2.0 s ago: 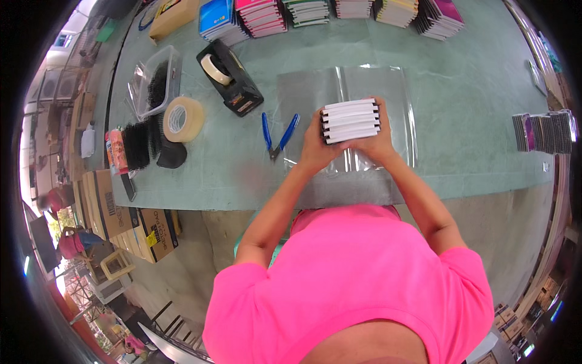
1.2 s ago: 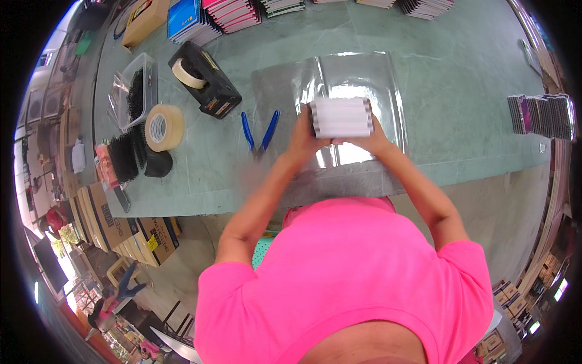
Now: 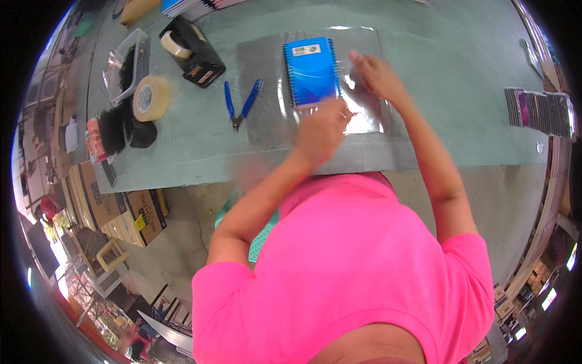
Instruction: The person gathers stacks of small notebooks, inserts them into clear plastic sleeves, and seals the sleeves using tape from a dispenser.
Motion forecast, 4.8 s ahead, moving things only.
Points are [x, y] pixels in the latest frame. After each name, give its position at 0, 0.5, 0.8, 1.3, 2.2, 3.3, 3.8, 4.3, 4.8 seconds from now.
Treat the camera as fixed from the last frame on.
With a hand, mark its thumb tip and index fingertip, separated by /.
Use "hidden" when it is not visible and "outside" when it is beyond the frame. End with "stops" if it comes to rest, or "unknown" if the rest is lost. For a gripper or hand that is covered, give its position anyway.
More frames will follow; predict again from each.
left hand: [357, 118]/[342, 116] [367, 119]/[362, 118] [364, 120]/[359, 119] [363, 112]/[356, 112] [350, 107]/[343, 111] [327, 42]/[314, 28] [327, 52]/[332, 44] [323, 56]/[328, 45] [315, 44]/[320, 40]
right hand: [349, 55]/[360, 76] [400, 89]/[395, 113] [371, 113]/[372, 120] [345, 71]/[352, 91] [384, 87]/[393, 93] [306, 88]/[316, 85] [341, 54]/[341, 48] [314, 75]/[309, 60] [301, 87]/[305, 65]

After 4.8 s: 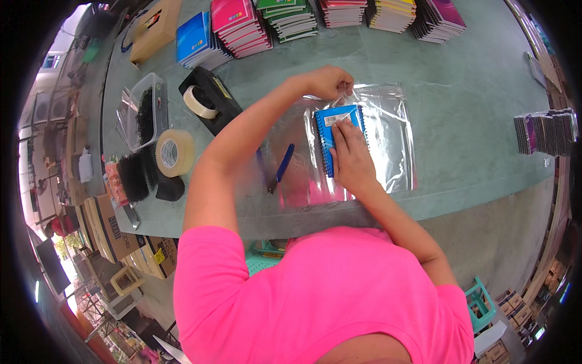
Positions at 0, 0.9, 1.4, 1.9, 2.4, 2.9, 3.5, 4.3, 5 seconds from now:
stack of spiral notebooks with blue and purple outer covers: [340, 136] [340, 139] [341, 142] [345, 142] [348, 137] [350, 140] [346, 143] [353, 141] [362, 153]
clear plastic sleeve: [344, 146] [329, 146] [329, 145] [344, 145] [345, 141] [349, 140] [348, 140] [349, 141] [356, 146]
left hand: [340, 100]/[344, 94] [289, 131]/[292, 110] [289, 107]/[278, 104] [341, 144]/[330, 144] [351, 146]/[339, 145] [296, 123]/[288, 124] [237, 139]/[239, 145] [347, 137]/[319, 117] [359, 174]/[335, 119]
right hand: [332, 151]/[335, 129] [333, 145]/[335, 124] [327, 142]/[330, 123] [347, 155]/[333, 120] [330, 108]/[319, 83] [366, 143]/[354, 132] [353, 141]/[344, 105] [358, 133]/[365, 101] [372, 162]/[384, 119]

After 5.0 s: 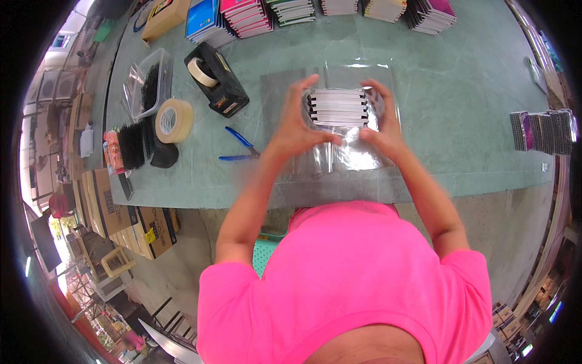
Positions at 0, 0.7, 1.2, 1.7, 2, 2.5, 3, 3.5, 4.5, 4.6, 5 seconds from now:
left hand: [341, 138]/[319, 84] [323, 138]/[328, 108] [317, 186]/[336, 183] [329, 102]/[335, 98] [313, 122]/[317, 105] [330, 103]/[324, 86] [324, 123]/[326, 105] [257, 87]/[247, 82] [285, 114]/[295, 122] [327, 117]/[331, 129] [331, 115]/[328, 123]
right hand: [354, 128]/[368, 91] [346, 127]/[346, 107] [352, 126]/[349, 111] [346, 130]/[338, 118] [343, 121]/[343, 111] [346, 108]/[347, 85] [353, 126]/[341, 109] [343, 127]/[343, 118] [338, 117]/[332, 85] [340, 115]/[336, 81] [342, 123]/[332, 87]

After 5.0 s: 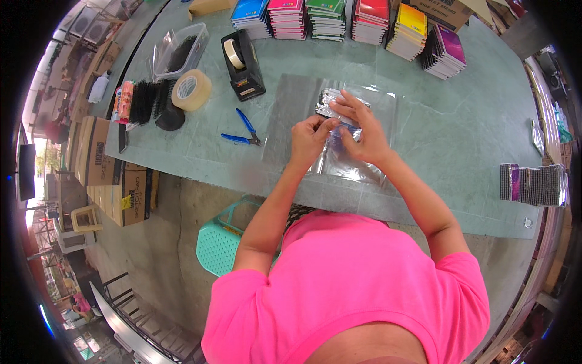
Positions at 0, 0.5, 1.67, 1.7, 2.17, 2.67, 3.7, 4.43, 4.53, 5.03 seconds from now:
stack of spiral notebooks with blue and purple outer covers: [342, 114] [342, 110] [341, 112] [343, 112] [350, 97] [341, 110] stops
clear plastic sleeve: [342, 114] [342, 110] [341, 112] [343, 112] [338, 95] [343, 105] [340, 108] stops
left hand: [335, 120]/[330, 129] [311, 121]/[300, 131] [332, 110]/[307, 97] [326, 109]/[301, 95] [333, 132]/[333, 109] [324, 73]/[339, 88] [322, 89]/[325, 89] [336, 98]/[343, 78] [329, 101]/[335, 80] [342, 119]/[335, 83]
right hand: [343, 128]/[342, 93] [346, 111]/[342, 85] [348, 99]/[342, 95] [348, 100]/[344, 93] [359, 123]/[372, 81] [357, 89]/[343, 92] [353, 134]/[343, 112] [352, 138]/[343, 120] [354, 140]/[346, 120] [348, 127]/[350, 118]

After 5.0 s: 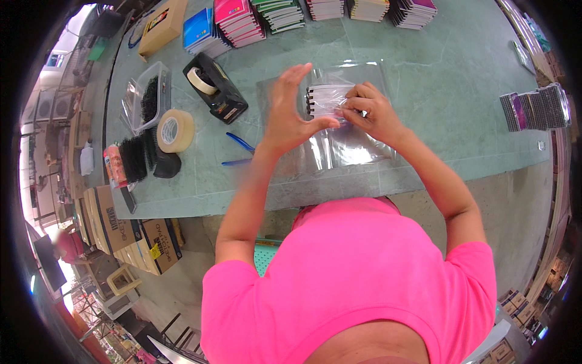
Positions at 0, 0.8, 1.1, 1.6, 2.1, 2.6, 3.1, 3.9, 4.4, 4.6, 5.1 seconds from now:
stack of spiral notebooks with blue and purple outer covers: [331, 104] [335, 109] [330, 112] [320, 120] [332, 120] [326, 119] [461, 104] [519, 103] stops
clear plastic sleeve: [331, 104] [335, 109] [330, 112] [320, 120] [332, 120] [326, 119] [461, 104] [519, 103] stops
left hand: [335, 113]/[314, 77] [325, 116]/[323, 108] [322, 131]/[328, 118] [207, 89]/[209, 94] [245, 114]/[249, 119] [326, 124]/[307, 127] [438, 151]/[453, 122] [435, 190]/[440, 179] [265, 29]/[260, 24] [194, 32]/[183, 41] [211, 42]/[200, 31]
right hand: [342, 116]/[342, 107] [345, 108]/[329, 96] [337, 118]/[321, 99] [339, 116]/[319, 102] [339, 116]/[323, 90] [328, 118]/[317, 85] [441, 93]/[439, 88] [510, 112]/[514, 98] [509, 105]/[513, 93] [452, 57]/[451, 41] [241, 62]/[236, 55]

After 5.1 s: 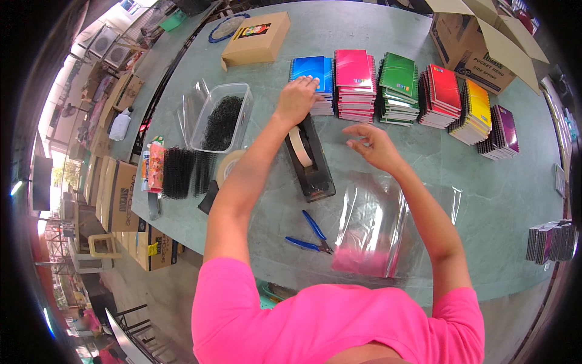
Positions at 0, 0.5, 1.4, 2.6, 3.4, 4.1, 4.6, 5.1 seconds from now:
bunch of assorted colored spiral notebooks: hidden [374, 136] [415, 142] [417, 163] [440, 192] [456, 196] [465, 204] [472, 205]
pink spiral notebook: [352, 67] [351, 67] [410, 145] [433, 130] [445, 165] hidden hidden hidden
green spiral notebook: [398, 74] [398, 74] [398, 74] [398, 74] [449, 196] [460, 225] hidden hidden
yellow spiral notebook: [478, 103] [478, 103] [478, 103] [478, 103] [478, 103] [478, 103] [472, 206] [479, 210]
left hand: [320, 98]/[313, 79] [369, 92]/[357, 76] [411, 156]/[402, 118] [399, 108]/[413, 105] [449, 142]/[457, 137] [474, 125]/[479, 121] [481, 158]/[487, 156] [487, 168]/[496, 173]
right hand: [349, 144]/[346, 132] [380, 133]/[373, 131] [412, 150]/[419, 129] [441, 139]/[419, 142] [455, 183]/[438, 176] [470, 188]/[455, 183] [483, 197]/[467, 188] [495, 192]/[474, 186]

